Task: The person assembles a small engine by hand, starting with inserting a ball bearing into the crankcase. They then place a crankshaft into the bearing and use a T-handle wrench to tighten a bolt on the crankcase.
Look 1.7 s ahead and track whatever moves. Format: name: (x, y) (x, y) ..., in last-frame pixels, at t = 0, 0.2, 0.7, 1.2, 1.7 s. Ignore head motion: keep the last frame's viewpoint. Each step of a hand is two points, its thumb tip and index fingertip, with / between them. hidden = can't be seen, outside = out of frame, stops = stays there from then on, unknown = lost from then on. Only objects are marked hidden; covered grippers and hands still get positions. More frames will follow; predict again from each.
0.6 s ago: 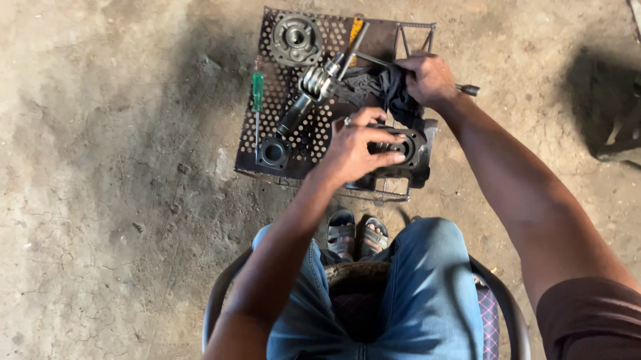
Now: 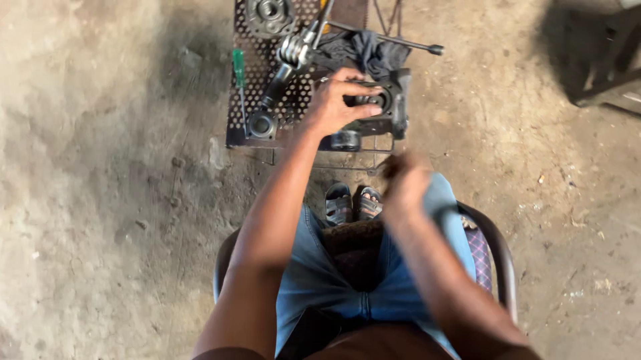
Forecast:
right hand: (407, 153)/(401, 160) (363, 164)/(363, 160) (387, 126)/(381, 119) (381, 133)/(373, 129) (380, 134)/(370, 129)

